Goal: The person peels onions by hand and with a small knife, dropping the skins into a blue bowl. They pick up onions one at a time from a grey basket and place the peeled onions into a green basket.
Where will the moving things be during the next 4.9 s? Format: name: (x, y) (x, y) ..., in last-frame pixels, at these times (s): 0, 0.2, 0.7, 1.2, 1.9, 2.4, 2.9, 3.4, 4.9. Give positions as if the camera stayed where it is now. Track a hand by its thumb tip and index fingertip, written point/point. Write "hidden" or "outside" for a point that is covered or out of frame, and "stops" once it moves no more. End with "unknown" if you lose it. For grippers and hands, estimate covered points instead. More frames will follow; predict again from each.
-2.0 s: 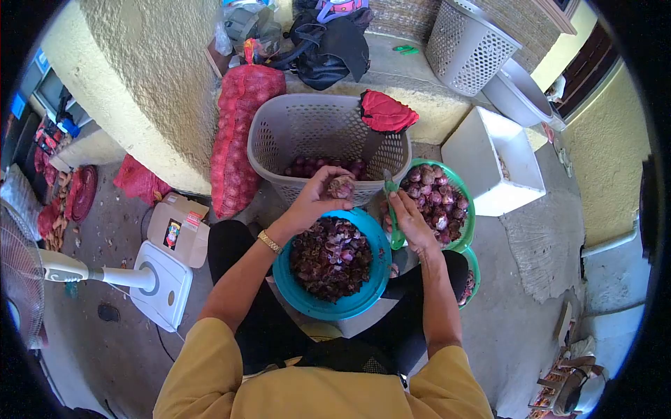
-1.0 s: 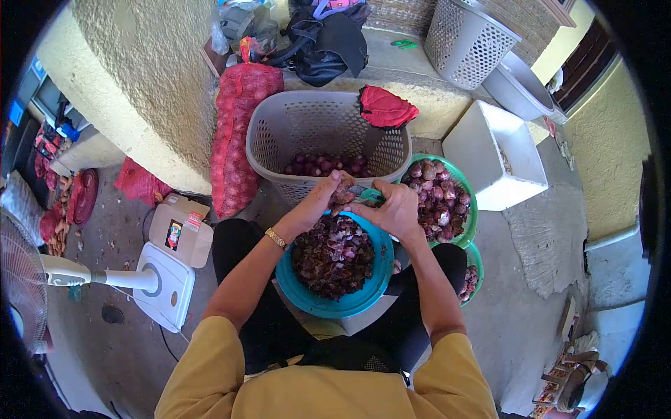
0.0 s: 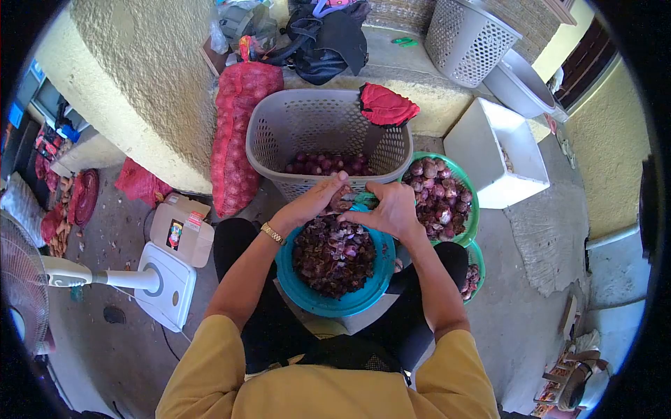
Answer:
red onion: (341, 197) (342, 199) (342, 202) (341, 192) (342, 180) (343, 179) (336, 169) (343, 170) (358, 171)
small green-handled knife: (362, 198) (361, 199) (360, 200) (359, 197) (360, 191) (358, 191) (363, 204) (369, 220) (391, 178)
left hand: (341, 170)/(346, 196) (344, 174)/(349, 198) (355, 182)/(353, 201) (343, 166)/(349, 190) (325, 163)/(346, 177) (328, 161)/(351, 178) (319, 151)/(341, 162) (331, 153)/(350, 156) (356, 180)/(356, 154)
right hand: (344, 218)/(368, 197) (341, 221)/(368, 198) (341, 220)/(369, 201) (343, 205)/(358, 195) (341, 193)/(351, 195) (339, 196)/(350, 191) (345, 212)/(356, 203) (353, 237)/(370, 216) (372, 174)/(368, 166)

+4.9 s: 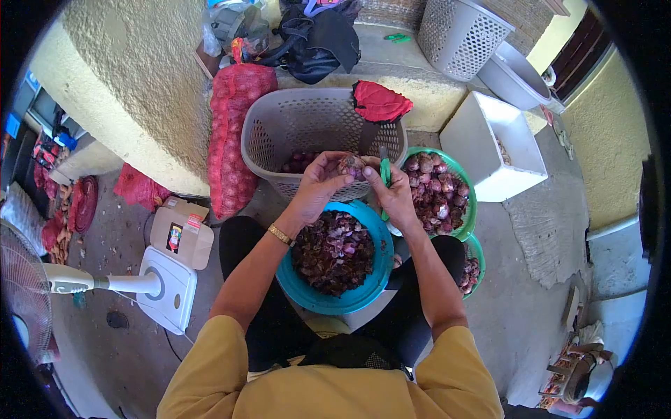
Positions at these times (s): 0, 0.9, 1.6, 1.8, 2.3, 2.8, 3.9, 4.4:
red onion: (351, 168) (332, 168) (342, 174) (343, 176) (342, 181) (335, 181) (336, 174) (339, 172)
small green-handled knife: (385, 174) (364, 174) (365, 177) (364, 178) (359, 182) (351, 188) (354, 184) (360, 179)
left hand: (349, 177)/(348, 151) (313, 149)/(340, 156) (325, 148)/(350, 164) (328, 150)/(352, 168) (332, 156)/(350, 173) (318, 160)/(338, 171) (321, 156)/(344, 170) (315, 149)/(339, 161)
right hand: (365, 170)/(361, 163) (341, 189)/(367, 174) (341, 192)/(374, 179) (341, 195)/(374, 179) (341, 196)/(369, 184) (334, 191)/(346, 183) (338, 182)/(352, 186) (346, 179)/(355, 187)

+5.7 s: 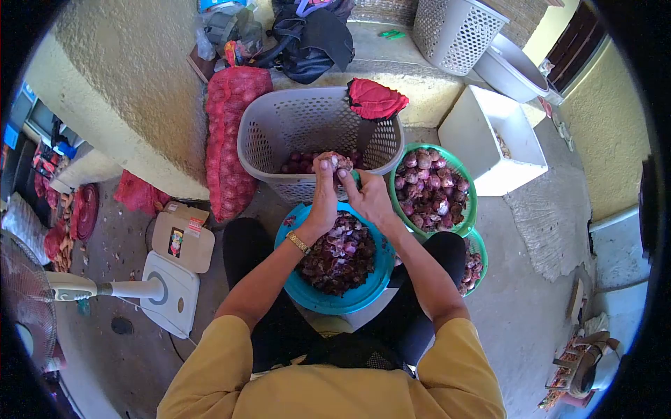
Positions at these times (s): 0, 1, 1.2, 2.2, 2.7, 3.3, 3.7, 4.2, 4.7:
red onion: (334, 166) (327, 163) (325, 163) (355, 184) (359, 180) (341, 181) (342, 178) (342, 169) (346, 174)
small green-handled knife: (354, 176) (357, 205) (359, 204) (377, 175) (381, 172) (438, 174) (428, 187) (410, 157) (376, 167)
left hand: (322, 160)/(337, 161) (315, 148)/(334, 150) (314, 149)/(329, 149) (360, 187)/(365, 182) (356, 183)/(358, 188) (352, 186)/(351, 178) (352, 190)/(351, 169) (348, 177)/(341, 158) (353, 185)/(345, 165)
right hand: (342, 173)/(350, 183) (347, 221)/(359, 202) (346, 219)/(364, 204) (362, 181)/(368, 168) (369, 170)/(365, 169) (426, 166)/(427, 165) (422, 193)/(427, 186) (387, 159)/(391, 156) (358, 169)/(359, 170)

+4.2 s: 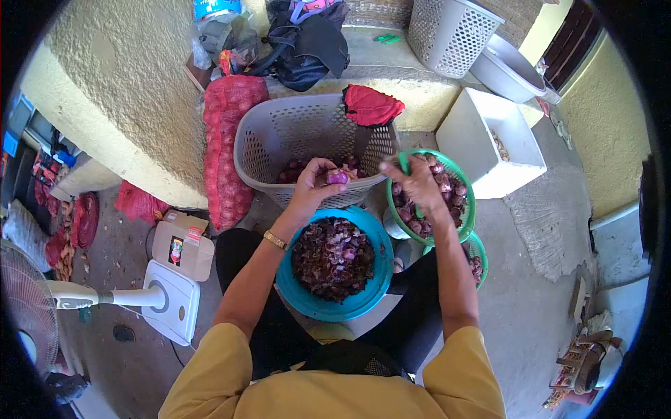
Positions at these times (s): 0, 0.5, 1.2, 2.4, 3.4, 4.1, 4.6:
red onion: (337, 178) (341, 183) (319, 164) (335, 174) (332, 185) stops
small green-handled knife: (405, 164) (371, 176) (365, 204) (374, 174) (364, 181) (360, 187) (358, 194)
left hand: (343, 187)/(335, 168) (348, 195)/(340, 174) (323, 171)/(318, 157) (336, 182)/(331, 165) (322, 168)/(339, 174) (324, 170)/(337, 180) (326, 173)/(338, 181)
right hand: (381, 168)/(386, 163) (353, 178)/(354, 179) (352, 226)/(345, 201) (349, 176)/(350, 164) (347, 200)/(363, 181) (344, 199)/(367, 191) (345, 203)/(363, 192)

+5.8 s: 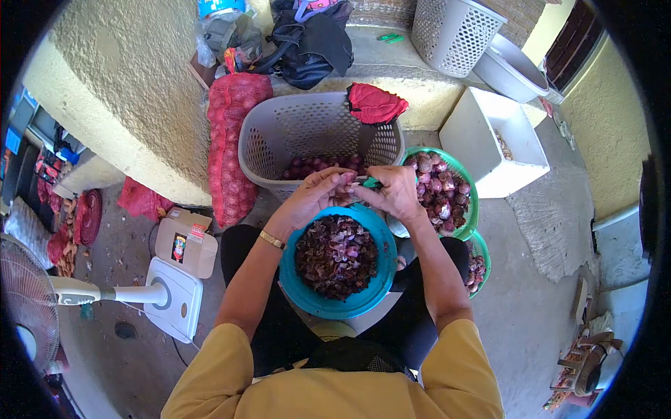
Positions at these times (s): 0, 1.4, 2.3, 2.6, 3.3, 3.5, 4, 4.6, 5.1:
red onion: (345, 181) (332, 168) (346, 191) (346, 193) (338, 172) (339, 174) (344, 180) (347, 185) (347, 189)
small green-handled knife: (369, 183) (357, 214) (372, 187) (372, 192) (367, 193) (372, 195) (375, 196) (374, 184) (374, 186)
left hand: (333, 173)/(350, 172) (324, 170)/(333, 158) (336, 196)/(348, 181) (337, 196)/(347, 180) (329, 175)/(335, 162) (330, 179)/(337, 164) (335, 184)/(346, 166) (336, 183)/(349, 171) (337, 186)/(352, 176)
right hand: (353, 190)/(376, 185) (347, 226)/(352, 210) (357, 204)/(376, 189) (355, 202)/(375, 194) (356, 212)/(368, 191) (353, 208)/(372, 191) (355, 214)/(373, 192) (355, 202)/(376, 184) (354, 203)/(379, 189)

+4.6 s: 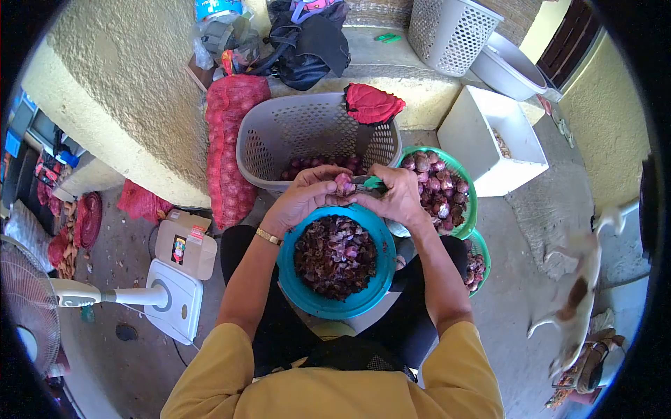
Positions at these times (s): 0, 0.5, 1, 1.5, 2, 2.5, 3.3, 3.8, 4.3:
left hand: (332, 182)/(346, 171) (334, 186)/(349, 176) (336, 185)/(347, 177) (328, 171)/(339, 165) (337, 190)/(340, 173) (340, 199)/(340, 180) (334, 188)/(339, 175) (336, 188)/(340, 177) (333, 180)/(338, 173)
right hand: (352, 201)/(372, 183) (351, 202)/(376, 189) (351, 201)/(369, 193) (348, 209)/(377, 197) (351, 201)/(376, 185) (352, 197)/(368, 189) (353, 198)/(374, 186) (350, 197)/(372, 190) (350, 200)/(372, 192)

